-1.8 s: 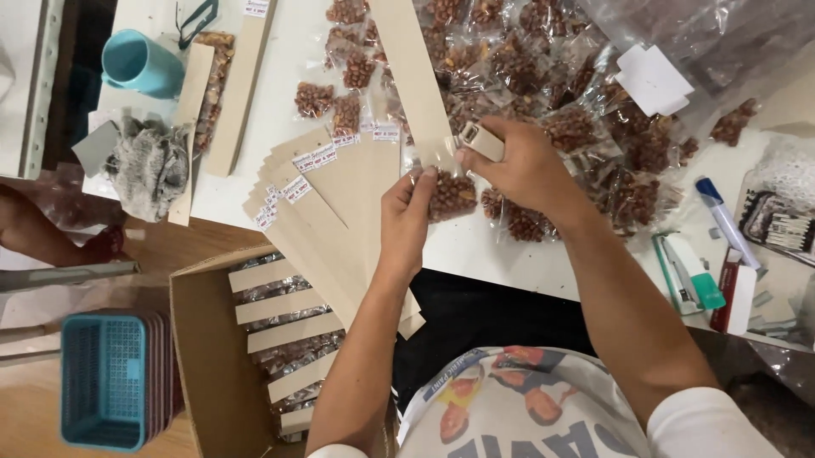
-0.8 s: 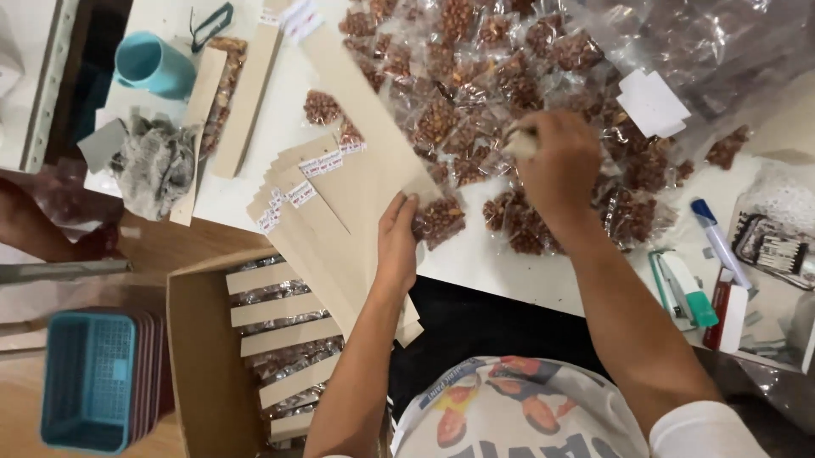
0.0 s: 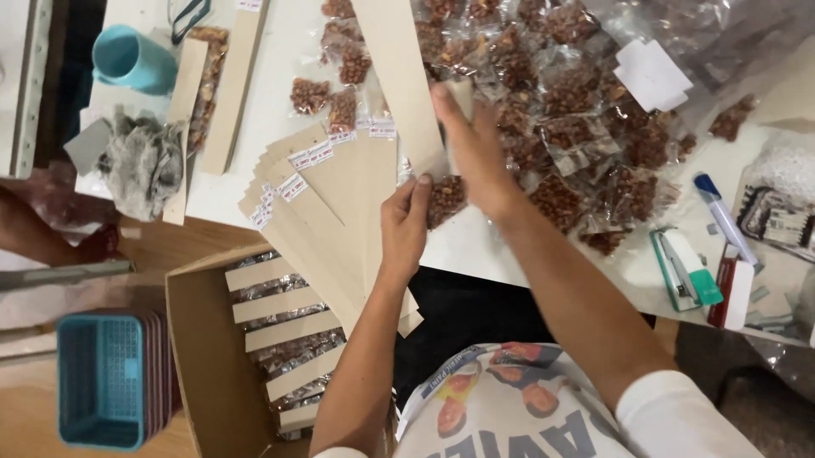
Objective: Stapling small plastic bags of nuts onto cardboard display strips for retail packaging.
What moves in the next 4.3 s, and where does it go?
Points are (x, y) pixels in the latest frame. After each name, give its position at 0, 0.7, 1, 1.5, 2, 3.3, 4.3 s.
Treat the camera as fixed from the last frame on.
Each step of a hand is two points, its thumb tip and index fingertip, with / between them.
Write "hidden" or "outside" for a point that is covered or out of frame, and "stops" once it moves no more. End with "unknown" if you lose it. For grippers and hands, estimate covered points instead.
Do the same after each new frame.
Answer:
beige stapler: (458, 102) (471, 148) (460, 128) (456, 103) (462, 132) (445, 219) (573, 154)
labeled cardboard display strip: (401, 70) (394, 93) (400, 89) (398, 99) (403, 106) (423, 115) (415, 137)
small plastic bag of nuts: hidden (477, 165) (445, 200) (453, 203) hidden hidden hidden
left hand: (425, 178)/(424, 211) (414, 172)/(418, 167) (421, 173)/(432, 198) (423, 179)/(433, 206) (396, 168)/(424, 168) (429, 165)/(442, 167) (415, 177)/(417, 168)
right hand: (437, 88)/(424, 108) (453, 148)/(464, 148) (429, 146)/(446, 134) (432, 98)/(442, 108) (444, 149)/(457, 154) (437, 191)/(441, 188) (591, 159)/(589, 132)

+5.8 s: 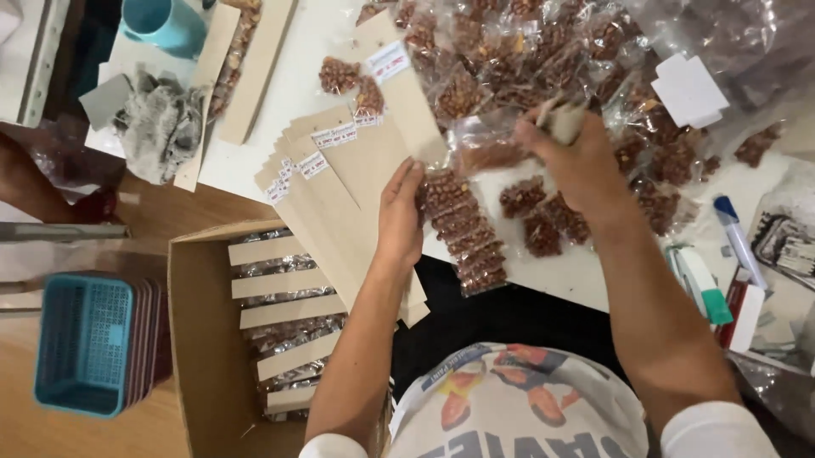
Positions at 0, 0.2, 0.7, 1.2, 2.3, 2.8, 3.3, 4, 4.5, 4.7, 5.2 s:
beige stapler: (560, 121) (489, 129) (469, 110) (527, 182) (464, 175) (484, 75) (430, 183) (431, 125) (444, 89) (446, 83) (449, 68)
labeled cardboard display strip: (427, 150) (439, 146) (447, 148) (425, 138) (392, 143) (402, 161) (417, 143) (411, 170) (434, 159) (433, 157) (450, 158)
small plastic bag of nuts: (490, 150) (449, 188) (462, 185) hidden hidden hidden hidden hidden hidden hidden hidden
small plastic bag of nuts: hidden hidden hidden hidden hidden hidden hidden hidden (413, 141) (429, 140) (452, 161)
left hand: (418, 166)/(412, 160) (393, 162)/(424, 160) (438, 167)/(454, 157) (424, 159)/(414, 141) (378, 152)/(365, 145) (371, 151)/(369, 144) (395, 133)/(412, 135) (380, 153)/(386, 161) (360, 127)/(405, 115) (397, 124)/(421, 130) (440, 150)/(452, 141)
right hand: (525, 130)/(523, 135) (461, 144)/(470, 140) (461, 63)/(439, 99) (492, 185)/(500, 201) (438, 209)/(457, 193) (472, 83)/(486, 58) (403, 175)/(409, 150) (448, 136)/(445, 100) (426, 107)/(434, 96) (422, 100)/(434, 95) (449, 14)/(429, 84)

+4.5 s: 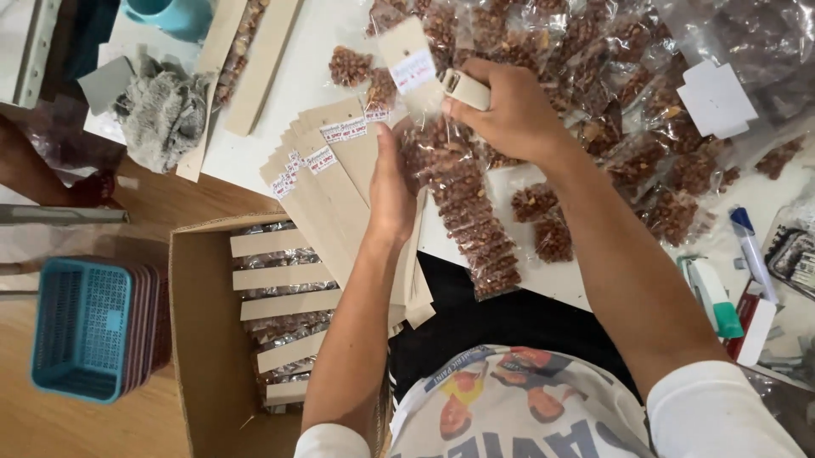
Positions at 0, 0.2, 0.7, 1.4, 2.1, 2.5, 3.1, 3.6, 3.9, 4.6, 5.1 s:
beige stapler: (466, 89) (469, 83) (480, 72) (482, 184) (502, 162) (340, 125) (430, 62) (494, 101) (442, 257) (480, 227) (497, 165)
labeled cardboard display strip: (448, 159) (448, 158) (465, 159) (136, 388) (309, 343) (303, 348) stops
labeled cardboard display strip: hidden hidden hidden hidden hidden hidden (372, 206) (372, 206) (377, 207) (325, 138) (414, 80)
fanned stack of cardboard strips: (346, 201) (346, 201) (346, 201) (346, 201) (346, 201) (347, 206) (351, 190) (363, 197) stops
small plastic bag of nuts: (430, 142) (449, 143) (473, 167) hidden hidden hidden hidden hidden hidden hidden hidden
small plastic bag of nuts: hidden hidden hidden hidden hidden hidden (472, 188) (472, 188) (476, 198) (474, 201) (462, 226)
left hand: (378, 127)/(423, 114) (417, 126)/(441, 133) (462, 155)/(473, 145) (66, 416)/(68, 399) (329, 348)/(329, 334) (412, 215)/(370, 181) (418, 212)/(380, 171) (395, 204)/(375, 171) (410, 256)/(378, 228) (359, 252)/(365, 241) (459, 191)/(469, 196)
right hand: (446, 107)/(454, 96) (443, 100)/(456, 96) (486, 16)/(456, 86) (483, 186)/(479, 169) (489, 148)/(502, 146) (352, 130)/(333, 108) (425, 82)/(420, 46) (501, 108)/(489, 73) (454, 242)/(446, 226) (488, 214)/(485, 213) (463, 187)/(478, 171)

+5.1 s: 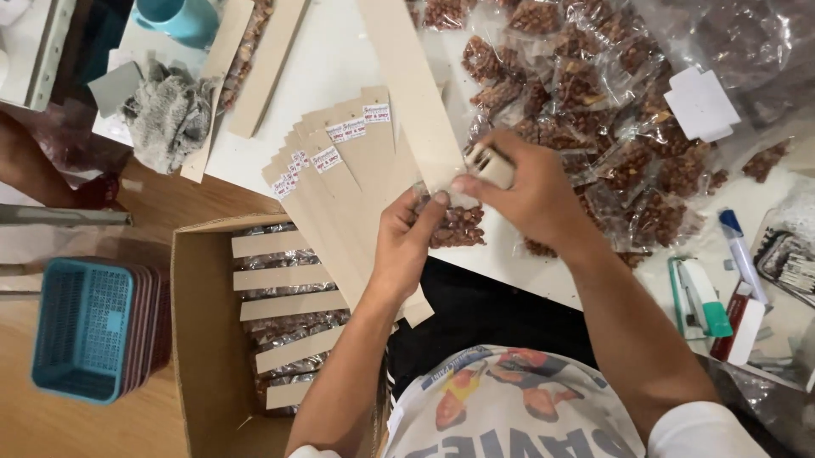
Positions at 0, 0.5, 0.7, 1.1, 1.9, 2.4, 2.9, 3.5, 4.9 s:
beige stapler: (489, 164) (500, 146) (496, 143) (456, 126) (485, 138) (481, 110) (538, 164) (485, 247) (499, 245)
labeled cardboard display strip: (410, 83) (417, 83) (417, 84) (403, 82) (389, 86) (402, 80) (428, 105) (457, 88) (457, 97)
small plastic bag of nuts: (456, 224) (458, 219) (457, 217) (440, 208) (438, 208) hidden hidden hidden hidden
small plastic bag of nuts: hidden hidden hidden hidden (480, 167) (449, 195) (476, 227) hidden hidden
left hand: (452, 188)/(462, 194) (446, 190)/(456, 174) (441, 190)/(452, 172) (428, 196)/(402, 161) (409, 182)/(415, 175) (426, 175)/(441, 194) (456, 205)/(463, 213) (469, 184)/(467, 204) (465, 185)/(465, 203)
right hand: (456, 185)/(471, 170) (460, 166)/(475, 137) (457, 162)/(474, 134) (460, 95)/(437, 139) (462, 148)/(471, 153) (442, 108)/(450, 127) (535, 182)/(542, 132) (477, 211)/(478, 212) (479, 222)/(490, 219)

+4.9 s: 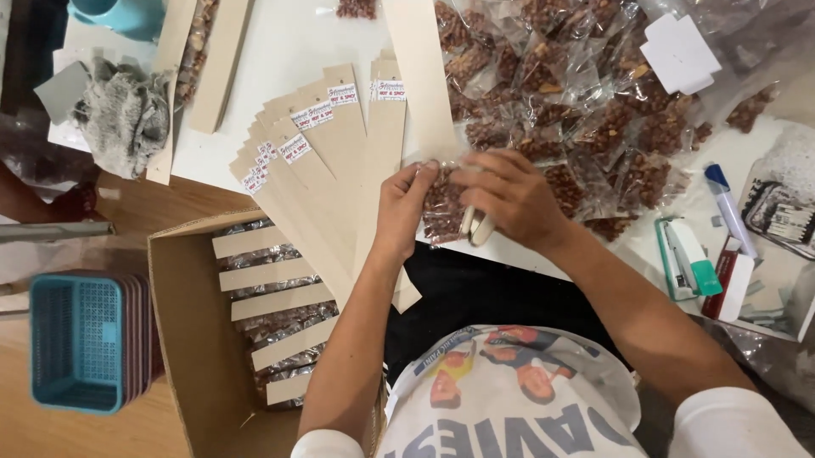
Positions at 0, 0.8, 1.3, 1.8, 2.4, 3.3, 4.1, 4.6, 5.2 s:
beige stapler: (476, 224) (574, 87) (488, 125) (490, 122) (552, 172) (462, 108) (501, 85) (511, 79) (561, 68)
labeled cardboard display strip: (420, 70) (443, 70) (442, 74) (468, 89) (500, 102) (399, 106) (431, 95) (442, 88) (440, 93)
small plastic bag of nuts: hidden hidden (454, 177) (472, 198) hidden hidden hidden hidden hidden
left hand: (437, 164)/(439, 183) (447, 169)/(452, 189) (418, 140)/(453, 142) (462, 178)/(479, 185) (489, 199)/(490, 219) (428, 199)/(434, 211) (455, 181)/(462, 204) (454, 172)/(457, 201) (449, 162)/(467, 159)
right hand: (454, 202)/(466, 198) (546, 68)/(566, 67) (468, 144)/(480, 114) (507, 64)/(464, 96) (516, 216)/(515, 178) (769, 290)/(766, 263) (474, 166)/(479, 167) outside (507, 62)/(517, 66)

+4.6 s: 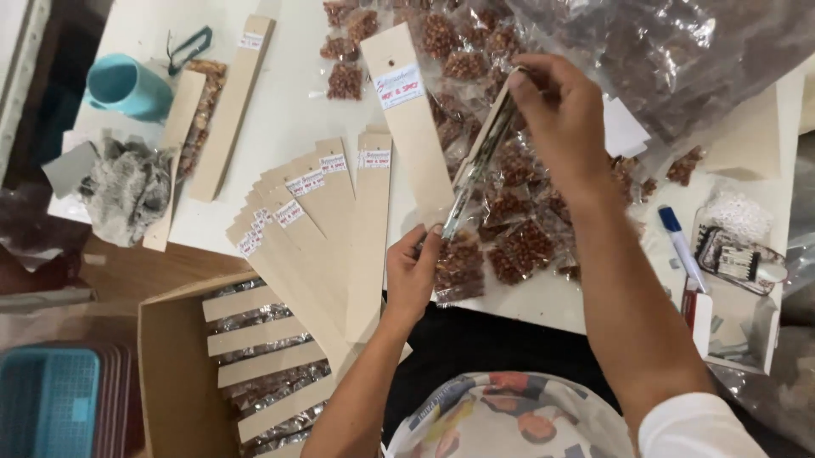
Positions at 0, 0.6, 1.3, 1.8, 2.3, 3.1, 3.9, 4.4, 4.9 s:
beige stapler: (481, 153) (522, 143) (544, 158) (490, 187) (475, 176) (497, 179) (481, 181) (522, 179) (479, 135)
labeled cardboard display strip: (424, 159) (422, 163) (430, 158) (433, 173) (445, 183) (420, 177) (461, 194) (422, 186) (437, 193)
small plastic bag of nuts: hidden hidden hidden (453, 235) (462, 251) (446, 241) hidden hidden hidden
small plastic bag of nuts: hidden hidden hidden hidden hidden (484, 198) (473, 244) (441, 228) hidden
small plastic bag of nuts: hidden hidden hidden hidden hidden hidden hidden (498, 214) (452, 225)
left hand: (438, 230)/(443, 256) (434, 221)/(450, 218) (434, 224)/(445, 235) (413, 208)/(432, 206) (445, 228)/(452, 246) (415, 212)/(417, 202) (454, 224)/(452, 250) (415, 206)/(410, 194) (428, 206)/(429, 235)
right hand: (515, 80)/(518, 66) (477, 139)/(486, 141) (500, 150)/(536, 147) (496, 180)/(500, 180) (475, 144)/(446, 174) (484, 223)/(480, 162) (483, 145)/(459, 140) (485, 189)/(492, 206) (459, 129)/(447, 143)

